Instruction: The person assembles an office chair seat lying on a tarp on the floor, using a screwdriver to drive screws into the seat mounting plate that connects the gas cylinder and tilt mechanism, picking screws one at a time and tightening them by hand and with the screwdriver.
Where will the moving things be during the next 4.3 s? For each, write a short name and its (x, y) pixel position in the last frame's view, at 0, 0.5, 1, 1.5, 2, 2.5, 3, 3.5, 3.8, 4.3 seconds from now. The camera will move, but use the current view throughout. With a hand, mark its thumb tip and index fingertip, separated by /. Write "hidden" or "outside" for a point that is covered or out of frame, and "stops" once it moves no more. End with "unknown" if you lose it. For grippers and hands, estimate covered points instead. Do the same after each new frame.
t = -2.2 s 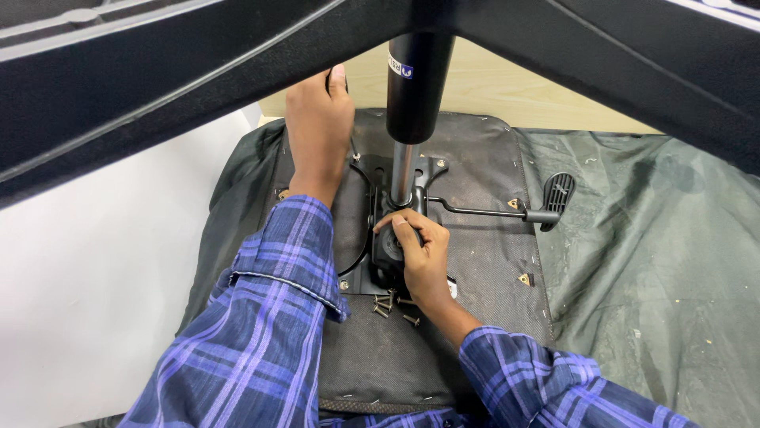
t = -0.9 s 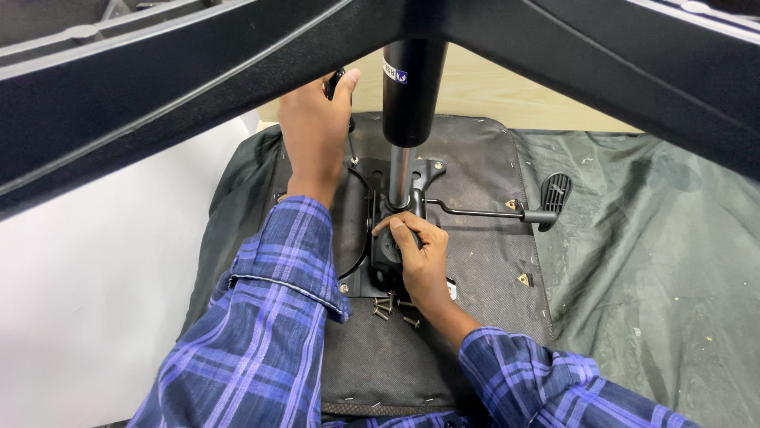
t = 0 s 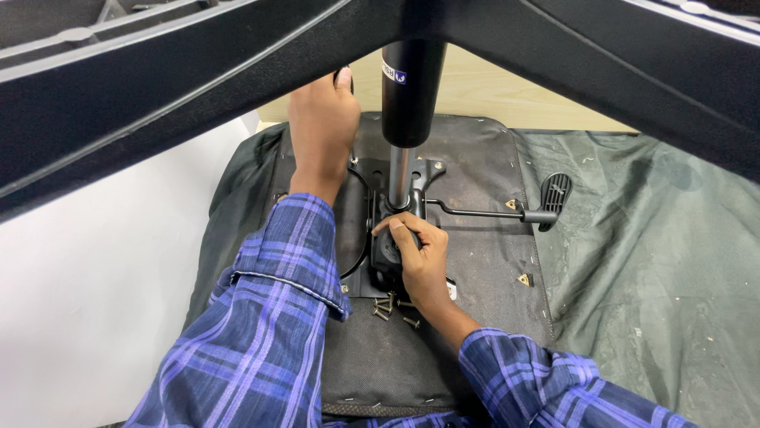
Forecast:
left hand: (348, 72)/(345, 80) (345, 70)/(338, 67) (341, 81)/(337, 94) (343, 75)/(338, 84) (344, 72)/(340, 72) (353, 77)/(350, 69) (352, 79)/(348, 65) (360, 83)/(353, 62) (347, 76)/(341, 67) (342, 77)/(339, 83)

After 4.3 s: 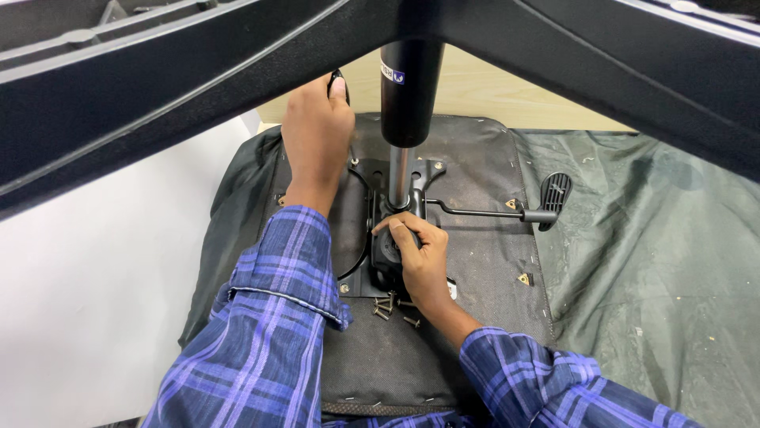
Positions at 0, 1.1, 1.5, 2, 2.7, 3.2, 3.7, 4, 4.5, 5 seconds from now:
left hand: (340, 78)/(337, 84) (335, 82)/(333, 85) (346, 81)/(348, 68) (348, 84)/(345, 80) (340, 78)/(340, 97) (337, 79)/(337, 93) (347, 84)/(342, 85) (348, 84)/(342, 64) stops

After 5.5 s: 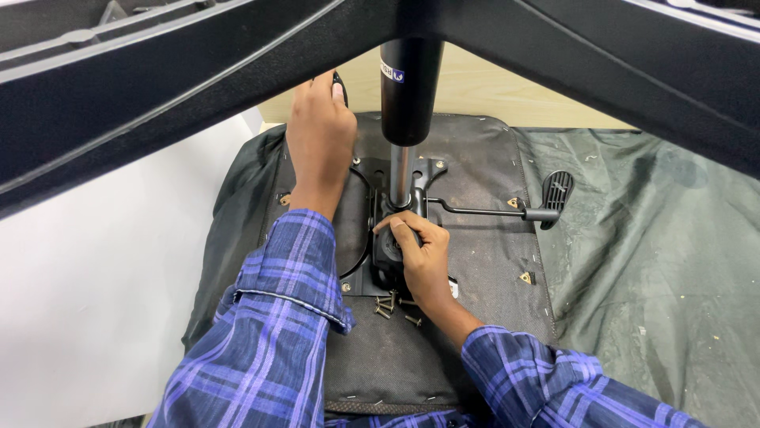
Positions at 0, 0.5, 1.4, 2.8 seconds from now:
left hand: (340, 82)/(335, 62) (344, 82)/(338, 62) (350, 83)/(336, 60) (356, 87)/(349, 66)

